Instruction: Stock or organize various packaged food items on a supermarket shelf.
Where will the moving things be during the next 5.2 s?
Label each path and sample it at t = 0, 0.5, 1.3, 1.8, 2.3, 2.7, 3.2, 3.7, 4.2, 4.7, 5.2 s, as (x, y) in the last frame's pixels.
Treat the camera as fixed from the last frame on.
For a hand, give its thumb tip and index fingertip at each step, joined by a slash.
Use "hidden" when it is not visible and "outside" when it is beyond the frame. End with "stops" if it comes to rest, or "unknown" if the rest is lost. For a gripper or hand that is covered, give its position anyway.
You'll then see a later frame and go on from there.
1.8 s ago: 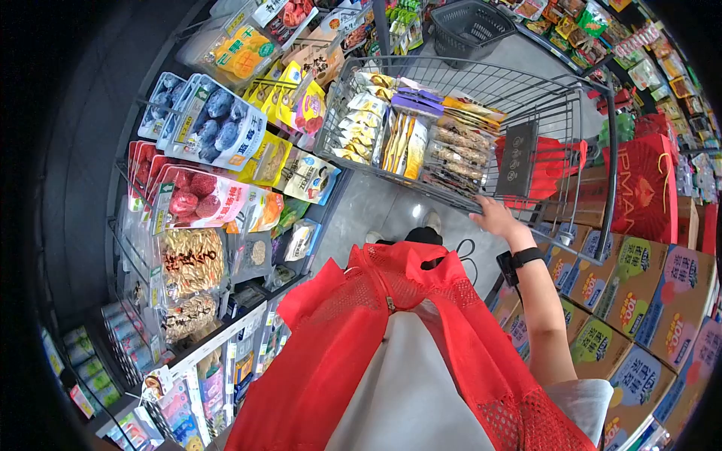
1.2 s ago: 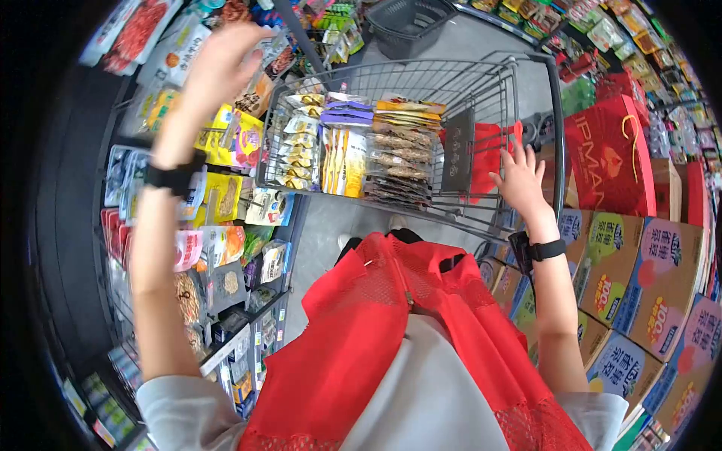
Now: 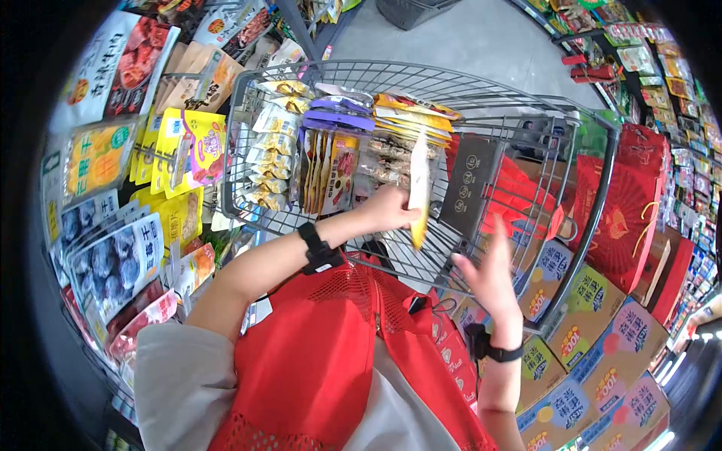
white and yellow pork jerky pouch: (420, 189) (567, 270) outside (213, 432) (193, 424) (205, 434) outside (238, 450) (162, 446) (122, 445) hidden
left hand: (419, 208)/(414, 209) (557, 323)/(571, 312) outside/(289, 450) (237, 442)/(232, 426) (224, 437)/(221, 421) outside/(240, 437) outside/(265, 450) outside/(290, 448) unknown
right hand: (464, 256)/(505, 216) (551, 280)/(540, 270) outside (254, 448)/(245, 439) (228, 442)/(223, 433) (229, 441)/(223, 431) outside outside/(270, 449) outside/(190, 445) outside/(133, 443) unknown

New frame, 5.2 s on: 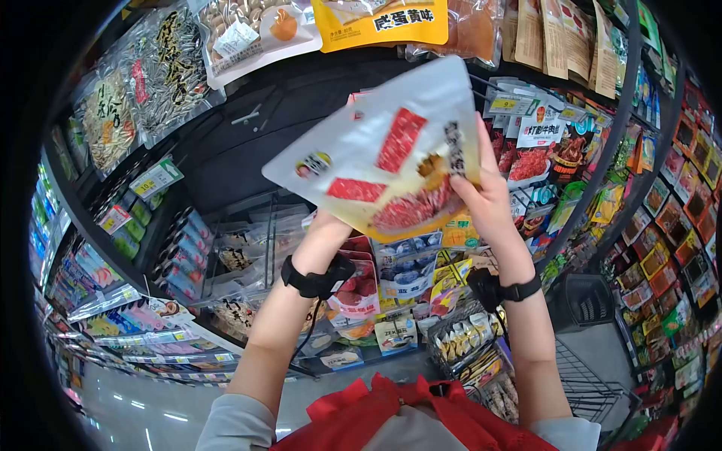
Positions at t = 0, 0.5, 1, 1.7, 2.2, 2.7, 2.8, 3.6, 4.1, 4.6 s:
white and yellow pork jerky pouch: (389, 158) (368, 157) (369, 166) (375, 164) (372, 164) (371, 163) (370, 162) (406, 220) (406, 207) (402, 194)
red and yellow price tag holder: (404, 96) (413, 95) (416, 94) (415, 95) (416, 93) (415, 94) (417, 94) (417, 97) (403, 64) (403, 70)
left hand: (373, 136)/(363, 109) (361, 133)/(369, 115) (367, 119)/(365, 100) (371, 108)/(366, 94) (373, 110)/(365, 87) (370, 109)/(367, 93) (370, 110)/(367, 92) (402, 104)/(429, 75) (410, 50)/(410, 64) (407, 61)/(404, 73)
right hand: (451, 179)/(443, 163) (430, 169)/(427, 158) (435, 173)/(437, 169) (442, 172)/(444, 167) (440, 173)/(444, 167) (440, 172)/(441, 165) (439, 171)/(439, 164) (460, 221)/(463, 217) (464, 216)/(462, 210) (451, 199)/(448, 202)

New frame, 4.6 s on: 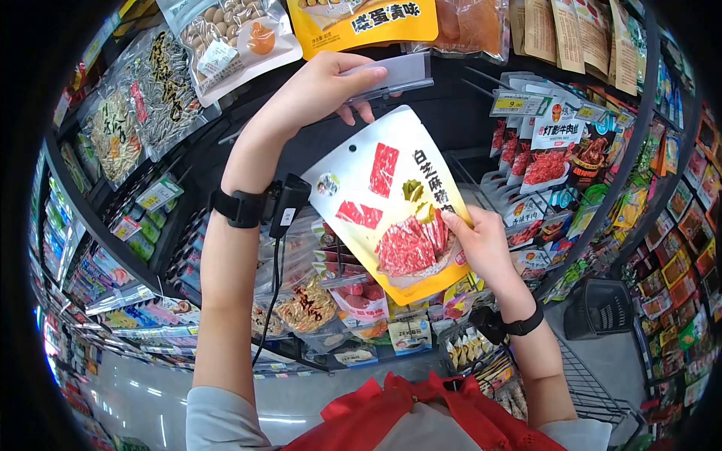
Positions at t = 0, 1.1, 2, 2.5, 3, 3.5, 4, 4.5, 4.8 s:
white and yellow pork jerky pouch: (394, 207) (399, 169) (380, 116) (373, 119) (368, 104) hidden hidden hidden hidden
red and yellow price tag holder: (387, 77) (400, 95) (400, 125) (404, 130) (420, 115) (407, 109) (412, 136) (406, 123) (405, 114)
left hand: (383, 69)/(386, 81) (379, 105)/(387, 87) (369, 138)/(383, 109) (366, 141)/(379, 115) (367, 121)/(367, 116) (360, 120)/(366, 111) (368, 149)/(382, 130) (391, 140)/(394, 114) (382, 132)/(399, 102)
right hand: (444, 213)/(444, 214) (424, 167)/(421, 171) (382, 105)/(380, 89) (368, 78)/(351, 67) (362, 74)/(354, 61) unknown

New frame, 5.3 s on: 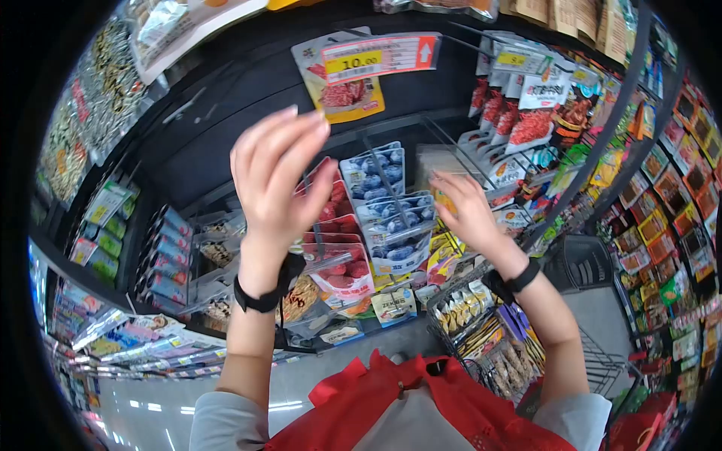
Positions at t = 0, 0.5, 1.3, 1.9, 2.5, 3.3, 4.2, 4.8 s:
white and yellow pork jerky pouch: hidden (537, 317) (515, 333) (559, 331) (522, 287) (385, 236) (431, 183) (399, 167)
red and yellow price tag holder: (379, 58) (379, 58) (379, 58) (379, 58) (379, 58) (379, 58) (392, 62) (400, 44)
left hand: (334, 163)/(335, 128) (514, 290)/(528, 285) (506, 334)/(499, 332) (544, 329)/(546, 327) (472, 273)/(473, 241) (347, 270)/(353, 269) (367, 85)/(396, 51) (376, 42)/(382, 31)
right hand: (441, 201)/(437, 179) (567, 327)/(572, 321) (575, 377)/(578, 373) (575, 351)/(585, 337) (530, 308)/(527, 308) (375, 274)/(386, 255) (446, 210)/(445, 201) (440, 188)/(434, 189)

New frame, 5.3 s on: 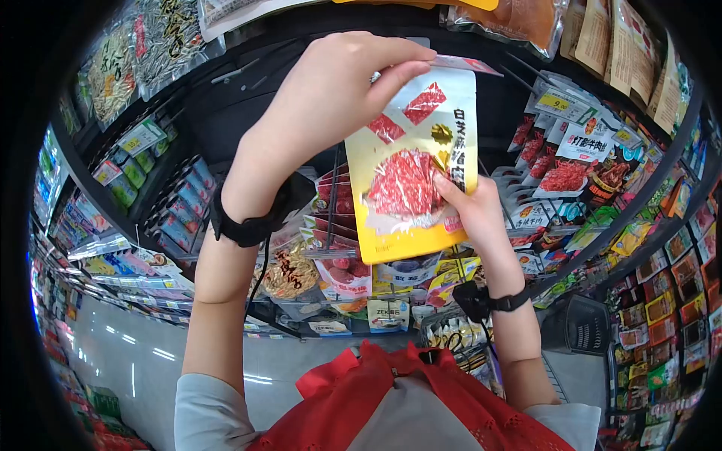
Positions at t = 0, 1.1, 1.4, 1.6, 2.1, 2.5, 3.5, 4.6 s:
white and yellow pork jerky pouch: (413, 161) (415, 92) (413, 78) stops
white and yellow pork jerky pouch: hidden hidden hidden hidden hidden (508, 342) (496, 361) (494, 362)
red and yellow price tag holder: (447, 62) (433, 82) (429, 68) stops
left hand: (412, 62)/(426, 50) (389, 114)/(424, 58) (401, 174)/(428, 159) (446, 264)/(462, 264) (488, 322)/(502, 315) (501, 377)/(502, 383) (494, 371)/(491, 366) (492, 369)/(488, 366)
right hand: (436, 175)/(433, 179) (418, 104)/(411, 107) (468, 134)/(459, 129) (498, 140)/(487, 135) (539, 244)/(538, 239) (545, 323)/(548, 318) (557, 429)/(559, 426) (557, 430)/(558, 427)

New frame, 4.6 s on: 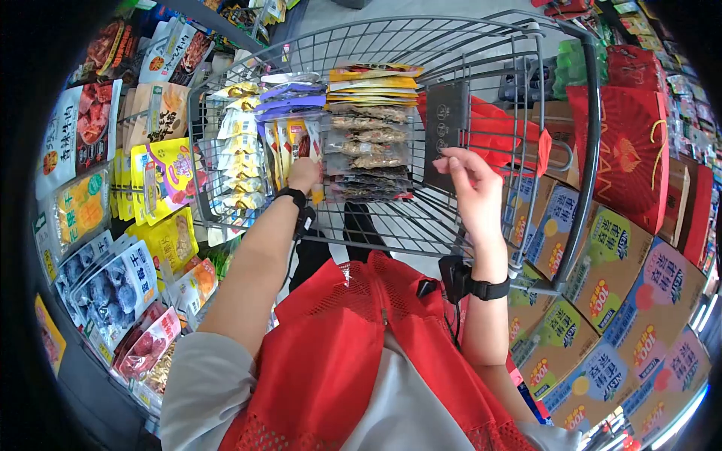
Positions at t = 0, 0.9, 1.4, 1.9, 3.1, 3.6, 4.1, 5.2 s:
white and yellow pork jerky pouch: (309, 154) (156, 345) (163, 411) outside hidden hidden hidden hidden
left hand: (315, 165)/(310, 169) (157, 358)/(131, 335) (193, 408)/(176, 393) (184, 446)/(175, 439) unknown
right hand: (452, 158)/(446, 150) (186, 359)/(179, 339) (187, 423)/(180, 416) (173, 447)/(168, 441) unknown

